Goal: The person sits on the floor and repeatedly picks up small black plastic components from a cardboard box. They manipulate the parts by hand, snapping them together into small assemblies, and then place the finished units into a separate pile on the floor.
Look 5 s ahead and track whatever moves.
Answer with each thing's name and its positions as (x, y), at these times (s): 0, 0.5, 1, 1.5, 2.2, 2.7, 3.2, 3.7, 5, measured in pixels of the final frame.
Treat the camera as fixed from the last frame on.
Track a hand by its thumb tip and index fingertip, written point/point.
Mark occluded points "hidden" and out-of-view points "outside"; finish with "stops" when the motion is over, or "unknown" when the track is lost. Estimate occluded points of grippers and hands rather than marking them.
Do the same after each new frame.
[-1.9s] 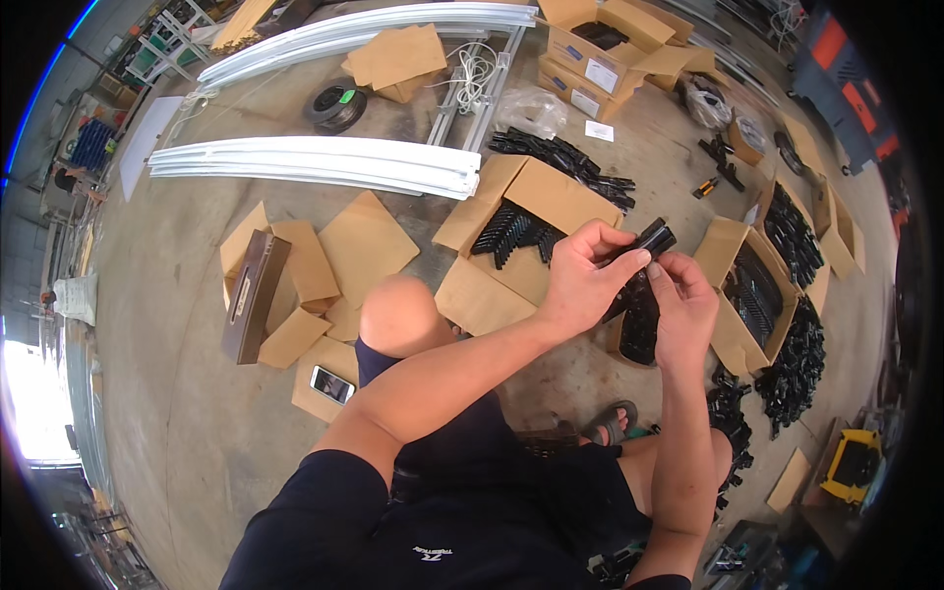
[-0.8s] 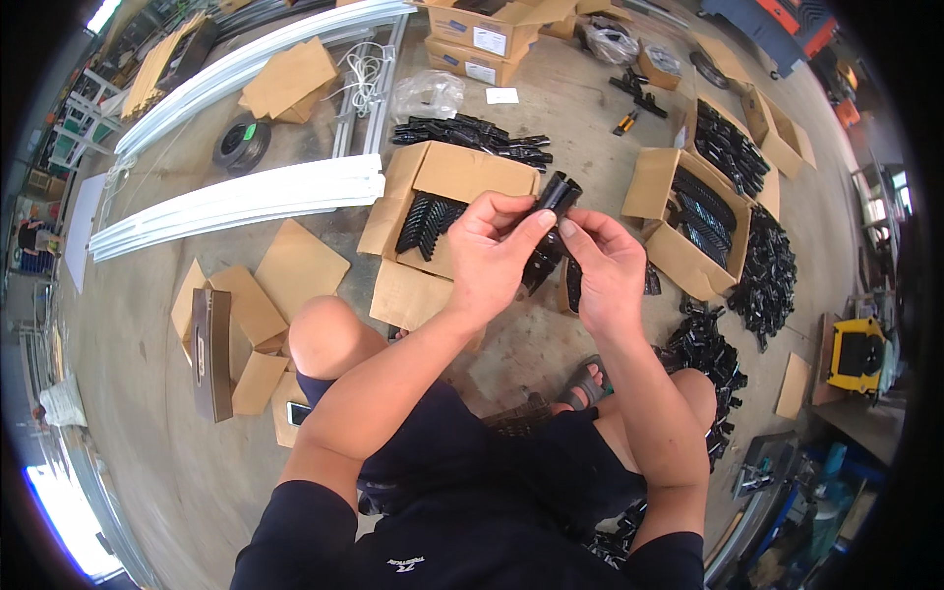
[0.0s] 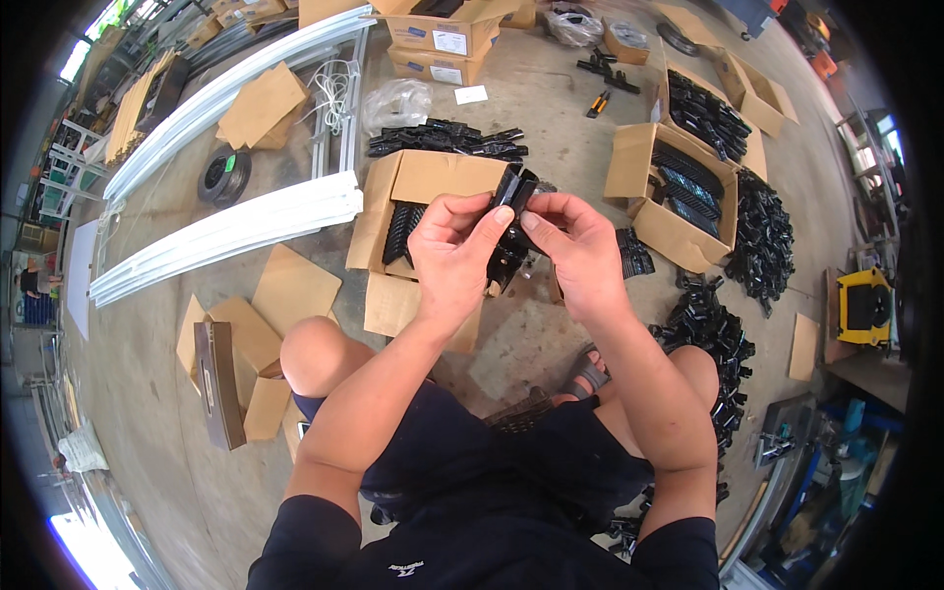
black T-shaped pipe connector: (512, 204) (506, 204) (509, 203) (511, 201) (525, 202) (529, 200) (503, 207) (507, 221) (538, 219)
left hand: (502, 213)/(492, 200) (496, 214)/(486, 202) (505, 216)/(491, 203) (505, 217)/(493, 205) (515, 219)/(504, 204) (519, 216)/(508, 201) (484, 196)/(480, 189) (466, 191)/(500, 196) (527, 241)/(524, 206)
right hand: (531, 210)/(527, 207) (524, 214)/(521, 215) (528, 222)/(528, 220) (531, 219)/(534, 215) (540, 225)/(543, 220) (545, 217)/(546, 214) (562, 205)/(530, 205) (545, 215)/(539, 200) (576, 208)/(561, 223)

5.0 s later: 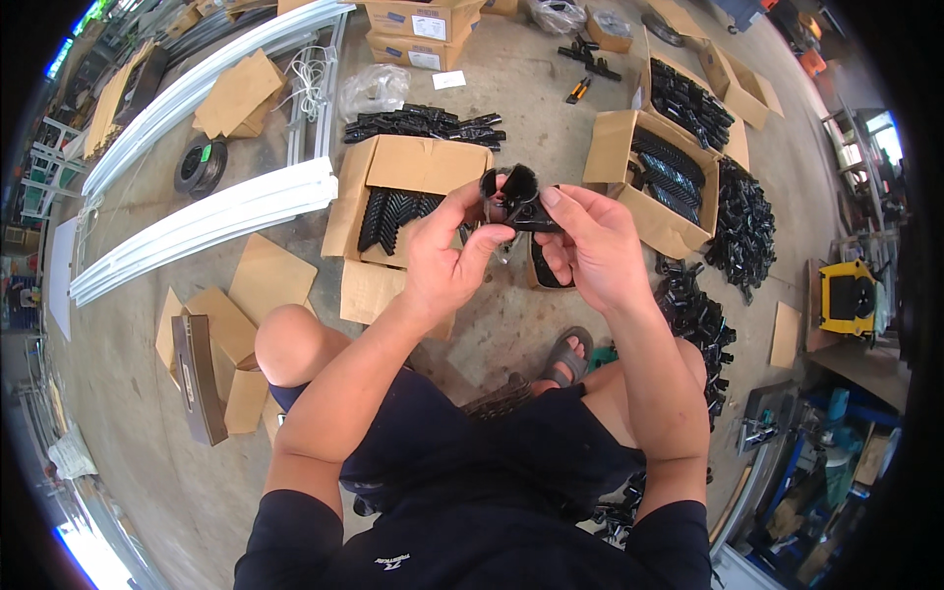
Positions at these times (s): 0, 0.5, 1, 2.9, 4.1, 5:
black T-shaped pipe connector: (512, 201) (518, 221) (518, 225) (455, 184) (506, 235) (499, 234)
left hand: (501, 223)/(497, 187) (518, 258)/(514, 218) (517, 259)/(517, 224) (459, 199)/(429, 132) (495, 262)/(493, 167) (484, 255)/(477, 166)
right hand: (551, 189)/(536, 205) (524, 246)/(524, 205) (522, 243)/(523, 209) (558, 249)/(556, 252) (528, 224)/(528, 209) (502, 249)/(497, 231)

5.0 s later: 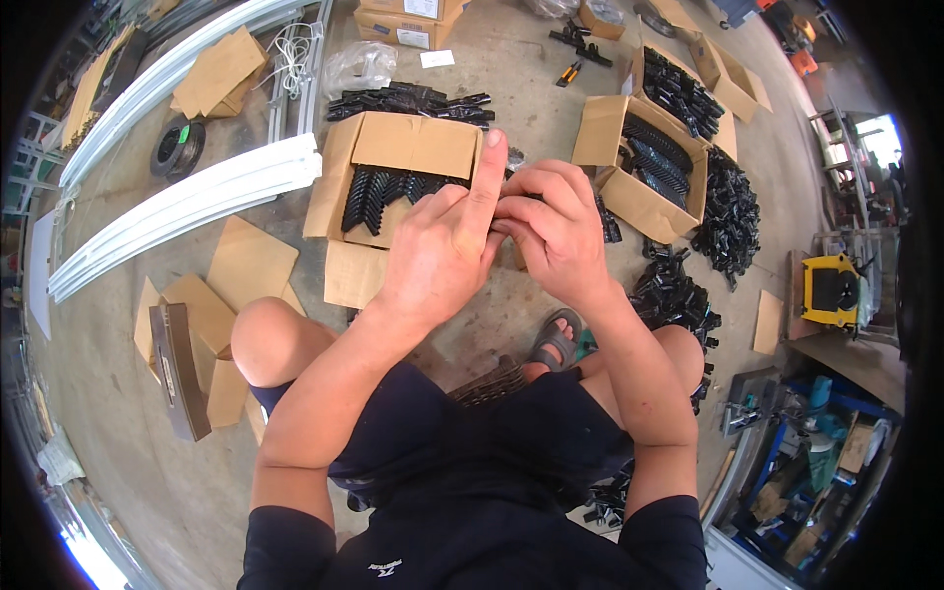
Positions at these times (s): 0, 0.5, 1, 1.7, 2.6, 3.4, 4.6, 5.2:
black T-shaped pipe connector: (506, 209) (489, 199) (445, 193) (430, 167) (476, 213) (484, 194) (492, 190) (496, 189)
left hand: (486, 233)/(490, 137) (496, 220)/(464, 198) (444, 202)/(414, 181) (426, 166)/(407, 158) (471, 195)/(458, 187) (482, 189)/(464, 179) (489, 193)/(470, 182) (489, 196)/(473, 185)
right hand: (508, 226)/(504, 207) (591, 153)/(588, 148) (491, 224)/(494, 223) (493, 212)/(495, 208) (508, 206)/(504, 193) (504, 194)/(500, 189) (514, 204)/(516, 195) (516, 207)/(522, 198)

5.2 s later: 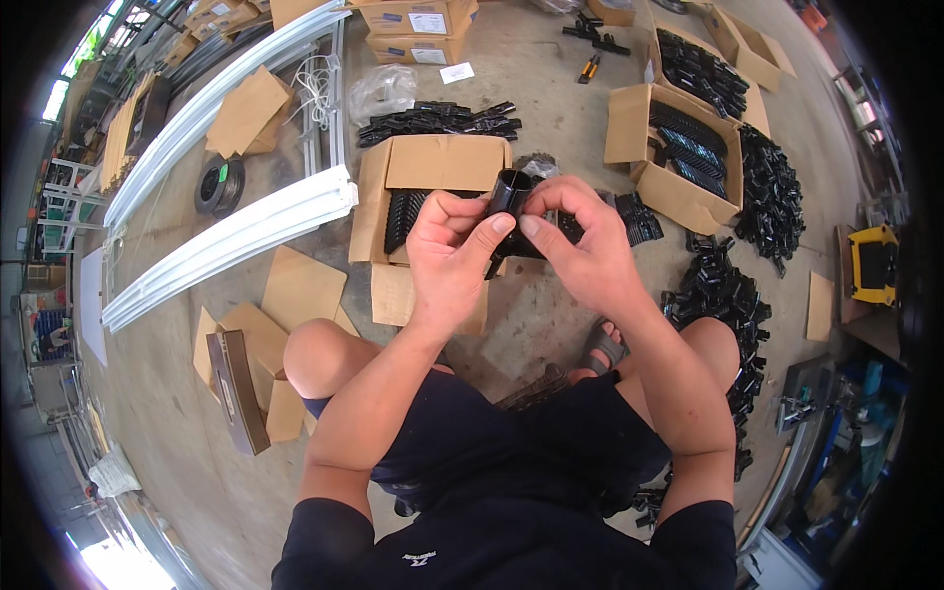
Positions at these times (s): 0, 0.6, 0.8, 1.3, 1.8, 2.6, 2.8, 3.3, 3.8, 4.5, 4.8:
black T-shaped pipe connector: (507, 211) (512, 215) (512, 215) (509, 213) (503, 217) (775, 220) (799, 346) hidden hidden hidden hidden
black T-shaped pipe connector: hidden hidden hidden hidden hidden hidden hidden hidden hidden (450, 212) (482, 203)
left hand: (501, 219)/(485, 209) (505, 225)/(483, 215) (504, 226)/(482, 216) (502, 223)/(481, 214) (491, 224)/(474, 215) (483, 177)/(502, 157) (482, 188)/(503, 170) (352, 146)/(382, 132) (284, 132)/(326, 124) (292, 134)/(313, 141) (314, 128)/(337, 130)
right hand: (529, 226)/(535, 216) (532, 232)/(538, 219) (533, 232)/(538, 220) (531, 229)/(536, 218) (523, 230)/(530, 219) (777, 235)/(778, 215) (796, 365)/(797, 361) (771, 425)/(774, 432) (494, 226)/(504, 209) (478, 220)/(473, 210) (493, 225)/(486, 212)

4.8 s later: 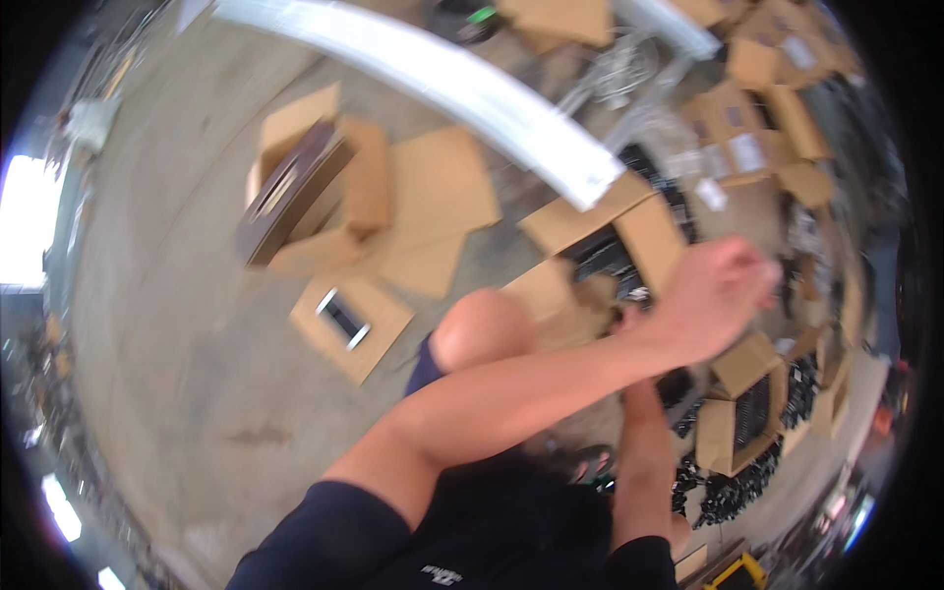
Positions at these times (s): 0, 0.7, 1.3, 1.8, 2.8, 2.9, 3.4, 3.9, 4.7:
black T-shaped pipe connector: (633, 295) (708, 412) (740, 415) (738, 391) (740, 395) (741, 403) (735, 408) (716, 412) (726, 408)
left hand: (767, 267)/(761, 278) (688, 436)/(695, 418) (713, 426)/(720, 413) (727, 415)/(735, 399) (729, 414)/(743, 388) (728, 421)/(743, 394) (716, 426)/(736, 394) (698, 443)/(736, 380) (708, 428)/(749, 358)
right hand: (623, 316)/(627, 302) (710, 421)/(728, 411) (753, 446)/(764, 436) (722, 423)/(735, 403) (728, 434)/(751, 423) (738, 445)/(770, 425) (731, 445)/(747, 423) (710, 438)/(720, 415) (753, 408)/(748, 390)

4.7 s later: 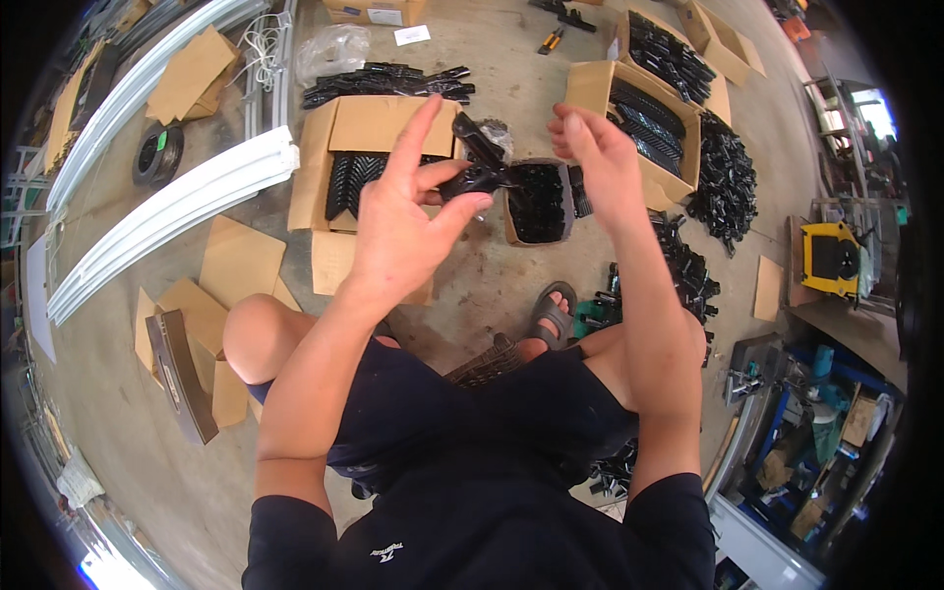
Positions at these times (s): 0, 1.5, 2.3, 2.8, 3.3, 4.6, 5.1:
black T-shaped pipe connector: (479, 164) (457, 161) (460, 146) (488, 168) (505, 166) (474, 149) (454, 140)
left hand: (488, 200)/(433, 105) (451, 193)/(432, 106) (463, 167)/(422, 77) (479, 191)/(471, 107) (487, 190)/(489, 110) (472, 172)/(459, 144) (450, 155)/(437, 130)
right hand: (566, 122)/(554, 116) (532, 219)/(528, 210) (436, 288)/(424, 267) (525, 185)/(524, 166) (521, 182)/(515, 170) (545, 174)/(549, 174) (450, 208)/(454, 210)

